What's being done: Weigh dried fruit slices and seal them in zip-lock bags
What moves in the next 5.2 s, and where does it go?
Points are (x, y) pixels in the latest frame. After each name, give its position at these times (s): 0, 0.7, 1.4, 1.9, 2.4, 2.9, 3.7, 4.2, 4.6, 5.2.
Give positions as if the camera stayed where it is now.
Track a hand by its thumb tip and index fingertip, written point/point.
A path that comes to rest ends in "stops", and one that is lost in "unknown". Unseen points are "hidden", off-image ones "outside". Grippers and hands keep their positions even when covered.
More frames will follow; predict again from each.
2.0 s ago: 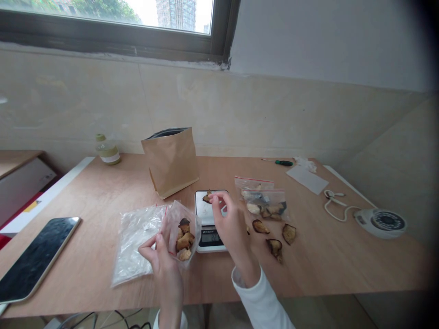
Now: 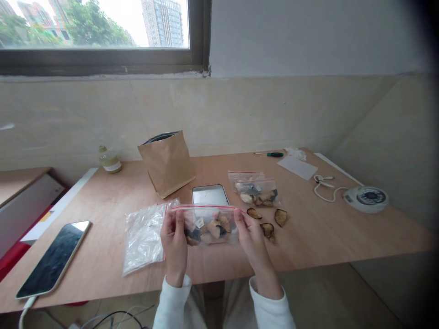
clear zip-lock bag with red seal: (208, 226) (220, 233) (208, 230) (212, 229) (211, 231) (211, 231) (214, 244) (213, 243) (211, 241) (209, 240)
left hand: (181, 212)/(185, 220) (194, 218)/(196, 226) (178, 219)/(181, 219) (181, 221)/(181, 222) (181, 221)/(183, 222) (180, 222)/(181, 223) (208, 232)/(213, 231) (210, 230)/(211, 227) (202, 228)/(202, 228) (201, 228)/(200, 229)
right hand: (235, 210)/(219, 213) (258, 210)/(243, 225) (240, 214)/(231, 211) (244, 214)/(241, 213) (239, 214)/(237, 212) (238, 215)/(235, 215) (215, 230)/(213, 235) (217, 227)/(214, 230) (212, 228)/(210, 231) (210, 232)/(209, 233)

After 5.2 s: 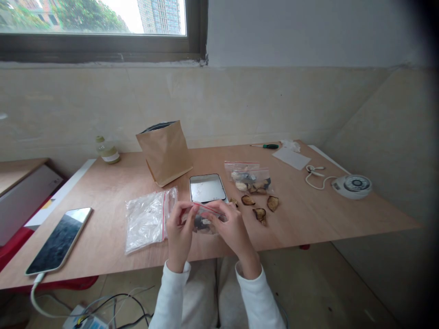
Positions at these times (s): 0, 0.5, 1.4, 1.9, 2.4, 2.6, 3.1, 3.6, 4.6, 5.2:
left hand: (196, 208)/(196, 210) (203, 211)/(202, 210) (186, 207)/(191, 209) (185, 207)/(188, 212) (181, 206)/(186, 212) (178, 205)/(181, 213) (171, 204)/(177, 213) (166, 204)/(173, 211) (169, 203)/(175, 210) (170, 204)/(177, 213)
right hand: (205, 212)/(205, 214) (209, 211)/(208, 216) (219, 209)/(212, 216) (210, 212)/(209, 210) (209, 212)/(209, 214) (218, 210)/(213, 216) (218, 209)/(218, 206) (221, 207)/(219, 207) (216, 208)/(217, 212) (212, 208)/(214, 213)

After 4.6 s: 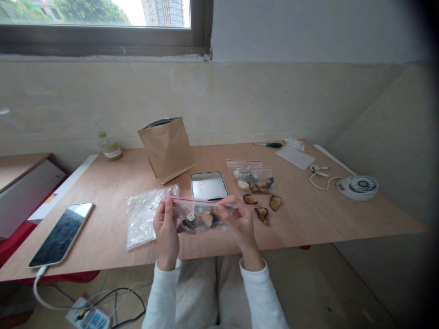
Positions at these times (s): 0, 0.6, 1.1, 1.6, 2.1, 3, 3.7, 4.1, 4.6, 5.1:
clear zip-lock bag with red seal: (200, 216) (199, 216) (201, 216) (198, 216) (200, 216) hidden (253, 177) stops
dried fruit slice: (235, 202) (235, 202) (235, 202) (235, 202) (235, 202) (235, 202) (235, 202) (240, 197) (203, 180) (203, 180)
dried fruit slice: (250, 198) (250, 198) (250, 198) (250, 198) (250, 198) (250, 198) hidden hidden (211, 180) (214, 178)
dried fruit slice: (262, 214) (262, 214) (262, 214) (262, 214) (262, 214) (262, 214) (262, 214) (262, 214) (262, 214) (254, 202)
left hand: (171, 200)/(176, 207) (172, 201)/(178, 210) (177, 201)/(183, 208) (173, 202)/(180, 208) (169, 203)/(173, 205) (152, 203)/(164, 194) (151, 203)/(159, 202) (146, 205)/(154, 204) (141, 206)/(149, 206) (153, 200)/(160, 202)
right hand: (218, 206)/(218, 210) (214, 206)/(215, 211) (211, 206)/(211, 205) (216, 202)/(209, 205) (229, 199)/(215, 204) unknown

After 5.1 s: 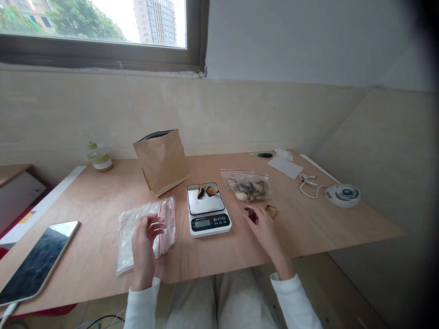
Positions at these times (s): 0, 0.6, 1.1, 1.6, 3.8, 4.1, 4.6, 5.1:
brown paper pouch: (163, 162) (163, 162) (163, 162) (163, 166) (173, 192) (172, 191) (173, 183) (154, 168)
dried fruit slice: (252, 215) (209, 199) (209, 199) (209, 199) hidden hidden hidden hidden
dried fruit slice: (271, 211) (271, 213) (227, 198) (217, 202) hidden hidden (217, 202) (217, 202)
dried fruit slice: hidden hidden hidden hidden hidden hidden (193, 178) (197, 205)
left hand: (149, 217)/(156, 218) (145, 207)/(137, 203) (158, 192)/(137, 180) (158, 193)/(150, 189) (153, 200)/(152, 201) (154, 199)/(152, 200) (153, 201)/(153, 199) (146, 197)/(141, 193)
right hand: (245, 214)/(242, 207) (263, 216)/(264, 209) (232, 201)/(228, 199) (221, 197)/(218, 194) unknown

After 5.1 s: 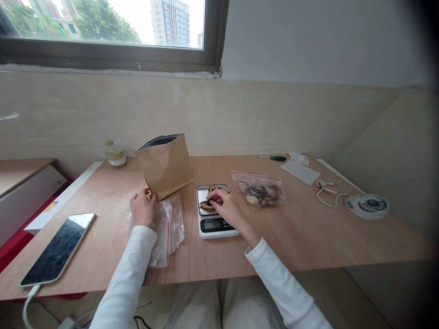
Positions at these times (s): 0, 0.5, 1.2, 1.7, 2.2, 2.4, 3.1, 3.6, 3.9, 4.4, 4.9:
clear zip-lock bag with red seal: (163, 228) (155, 235) (198, 214) (158, 218) (180, 211) (178, 213) (176, 212) (181, 211) (182, 211) stops
dried fruit slice: (228, 203) (228, 203) (228, 203) (228, 203) (229, 201) (230, 201) (181, 224) (186, 227) (186, 226) (186, 226) hidden
dried fruit slice: (208, 205) (208, 203) (208, 203) (208, 203) (208, 203) (208, 203) (208, 203) (206, 204) (205, 202) (193, 212) (187, 224)
left hand: (157, 194)/(152, 190) (171, 237)/(162, 235) (192, 225)/(196, 222) (146, 216)/(143, 208) (173, 210)/(170, 204) (173, 211)/(170, 205) (166, 212)/(169, 205) (173, 213)/(176, 206) unknown
right hand: (212, 201)/(209, 200) (245, 210)/(238, 210) (197, 227)/(194, 232) (199, 228)/(196, 236) (233, 206)/(236, 206) (239, 206)/(238, 208) (215, 206)/(212, 201) (210, 205)/(215, 201) (209, 205)/(208, 203) (192, 214)/(188, 213) (215, 199)/(211, 192)

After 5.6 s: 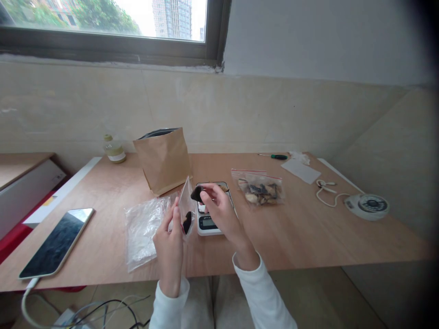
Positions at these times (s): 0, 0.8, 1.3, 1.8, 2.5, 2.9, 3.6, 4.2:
clear zip-lock bag with red seal: (186, 210) (183, 211) (187, 209) (185, 209) (189, 209) (190, 207) (210, 222) (212, 229)
left hand: (179, 208)/(177, 202) (172, 208)/(169, 203) (178, 207)/(175, 200) (175, 208)/(173, 201) (180, 207)/(178, 200) (177, 206)/(177, 199) (183, 208)/(180, 198) (186, 211)/(190, 217)
right hand: (202, 192)/(199, 189) (210, 187)/(210, 183) (208, 184)/(206, 181) (215, 186)/(209, 182) (201, 191)/(195, 188) (208, 206)/(206, 195) (234, 210)/(213, 213) (236, 210)/(229, 216)

